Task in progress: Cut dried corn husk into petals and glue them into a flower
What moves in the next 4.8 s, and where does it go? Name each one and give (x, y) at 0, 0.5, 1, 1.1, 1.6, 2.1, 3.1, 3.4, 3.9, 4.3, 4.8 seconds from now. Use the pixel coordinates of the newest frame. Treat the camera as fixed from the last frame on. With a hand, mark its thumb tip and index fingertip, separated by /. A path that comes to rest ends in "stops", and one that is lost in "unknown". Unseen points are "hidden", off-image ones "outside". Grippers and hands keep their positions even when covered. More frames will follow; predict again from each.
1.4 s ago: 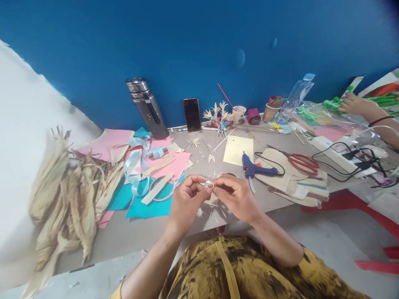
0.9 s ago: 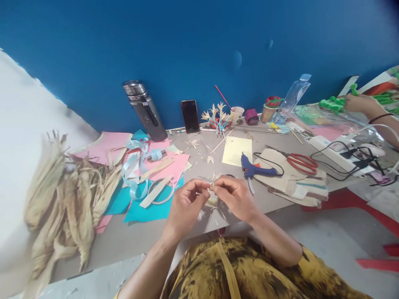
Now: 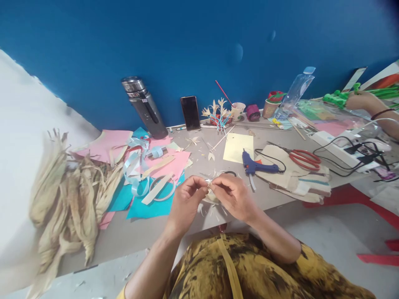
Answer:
thin corn husk strip: (209, 185) (209, 185) (207, 188) (208, 191) (206, 187) (204, 188) (200, 193) (198, 191) (196, 187) (208, 190) (209, 195)
left hand: (209, 188)/(207, 188) (209, 187)/(208, 184) (206, 181)/(204, 186) (207, 182)/(204, 187) (207, 181)/(203, 184) (199, 180)/(197, 186) (195, 182)/(193, 187) (192, 181)/(188, 185) (187, 180)/(186, 184) (203, 198)/(214, 190) (204, 195)/(210, 200)
right hand: (214, 185)/(214, 195) (214, 190)/(216, 197) (208, 188)/(214, 199) (209, 184)/(212, 198) (205, 188)/(205, 197) (206, 193)/(207, 198) (200, 195)/(205, 204) (202, 197)/(202, 200) (204, 198)/(210, 207) (213, 193)/(213, 200) (212, 195)/(217, 201)

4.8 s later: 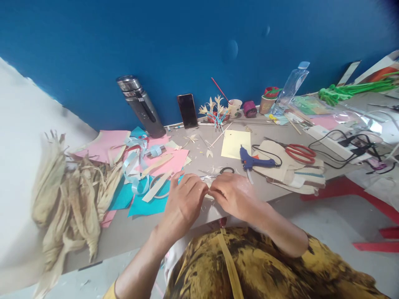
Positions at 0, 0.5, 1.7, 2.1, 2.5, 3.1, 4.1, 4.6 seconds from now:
thin corn husk strip: (208, 190) (205, 187) (203, 184) (202, 185) (203, 187) (203, 190) (210, 187) (208, 181)
left hand: (203, 190)/(209, 195) (203, 187)/(207, 188) (203, 184)/(205, 183) (197, 186)/(200, 188) (205, 190)/(209, 190) (204, 187)/(204, 194) (212, 191)/(212, 195) (211, 184)/(208, 191)
right hand: (210, 191)/(215, 196) (213, 186)/(217, 194) (206, 185)/(205, 192) (205, 186)/(207, 192) (206, 187)/(211, 193) (203, 185)/(205, 185) (208, 189)/(210, 191) (205, 189)/(209, 186)

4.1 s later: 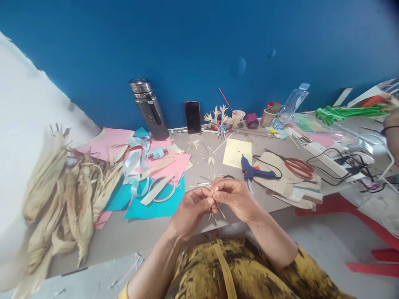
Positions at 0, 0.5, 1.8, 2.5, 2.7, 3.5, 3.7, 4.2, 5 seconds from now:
black-handled scissors: (213, 181) (213, 181) (213, 181) (213, 181) (213, 181) (213, 181) (213, 181) (219, 181) (227, 179)
thin corn husk strip: (214, 194) (213, 187) (214, 180) (221, 183) (216, 180) (184, 169) (180, 174) (186, 182) (206, 185)
left hand: (217, 198)/(215, 203) (216, 191)/(212, 198) (219, 185)/(217, 188) (224, 191)/(222, 191) (220, 186)/(216, 190) (188, 170)/(184, 178) (184, 173)/(180, 180) (187, 178)/(183, 183) (209, 184)/(203, 189)
right hand: (213, 196)/(214, 198) (211, 195)/(214, 193) (213, 181)/(210, 181) (221, 184)/(214, 188) (216, 180)/(209, 185) (256, 175)/(253, 180) (245, 184)/(243, 188) (231, 193)/(231, 195) (232, 201)/(232, 202)

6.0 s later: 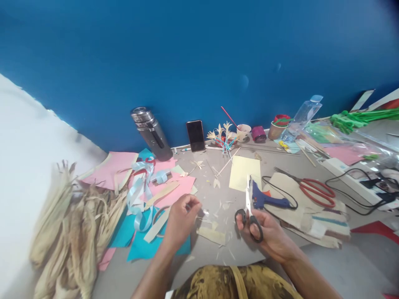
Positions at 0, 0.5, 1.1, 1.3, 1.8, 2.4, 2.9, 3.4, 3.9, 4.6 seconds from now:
black-handled scissors: (249, 213) (254, 213) (242, 220) (239, 221) (236, 228) (250, 234) (264, 240) (249, 219) (238, 220) (252, 212)
thin corn husk strip: (199, 214) (185, 203) hidden hidden hidden hidden hidden hidden hidden hidden
wide corn husk piece: (211, 235) (211, 235) (211, 235) (211, 235) (211, 235) (211, 235) (217, 231) (224, 230) (229, 229) (227, 224)
small pale husk scrap: (182, 173) (182, 173) (184, 172) (185, 170) (158, 179) hidden hidden hidden hidden hidden
left hand: (201, 205)/(201, 209) (182, 191)/(185, 196) (186, 172)/(183, 175) (185, 173)/(181, 176) (156, 180)/(152, 185) (184, 242)/(183, 250) (205, 231)/(207, 232) (220, 232)/(214, 237) (230, 225)/(227, 236) (222, 231)/(226, 234)
right hand: (250, 228)/(236, 223) (258, 229)/(241, 225) (247, 240)/(232, 239) (244, 240)/(230, 241) (242, 247)/(229, 246) (258, 259)/(238, 252) (271, 261)/(248, 254) (237, 241)/(233, 219) (230, 225)/(235, 220) (234, 226)/(239, 216)

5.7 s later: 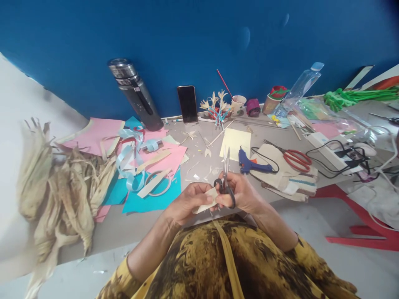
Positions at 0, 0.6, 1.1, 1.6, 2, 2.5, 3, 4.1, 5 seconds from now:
black-handled scissors: (225, 181) (210, 179) (204, 185) (212, 190) stops
wide corn husk piece: (207, 200) (177, 186) (176, 186) (205, 186) (208, 195) (205, 194) (205, 191) stops
left hand: (216, 200)/(216, 202) (180, 182)/(181, 187) (180, 180)/(175, 185) (211, 188)/(205, 195) (212, 194)/(207, 200) (210, 192)/(205, 199) (210, 188)/(206, 191) (206, 202)/(207, 199) (211, 183)/(211, 186)
right hand: (215, 202)/(218, 189) (216, 186)/(214, 181) (217, 190)/(216, 187) (205, 187)/(207, 178) (220, 177)/(213, 182) (217, 182)/(213, 185) (215, 184)/(211, 180) (216, 191)/(213, 186) (210, 181)/(213, 190)

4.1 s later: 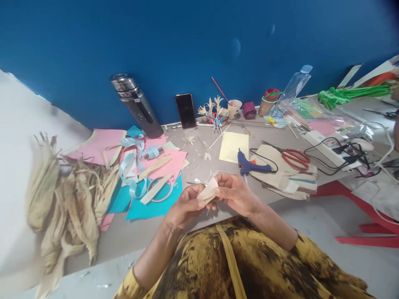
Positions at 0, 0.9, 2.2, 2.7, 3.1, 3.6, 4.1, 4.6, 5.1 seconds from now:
wide corn husk piece: (208, 192) (206, 191) (206, 177) (194, 175) (201, 179) (204, 178) (194, 183) (193, 183) (199, 184)
left hand: (206, 204)/(208, 201) (211, 185)/(212, 188) (192, 168)/(192, 175) (198, 175)/(200, 179) (207, 182)/(199, 170) (208, 183)/(206, 190) (196, 181)/(197, 188) (195, 176)/(193, 183) (193, 182)/(197, 188)
right hand: (215, 192)/(213, 189) (210, 183)/(213, 192) (211, 180)/(214, 186) (207, 181)/(201, 182) (211, 179)/(203, 169) (214, 181)/(206, 167) (229, 164)/(225, 156) (225, 157)/(221, 157) (207, 189)/(209, 194)

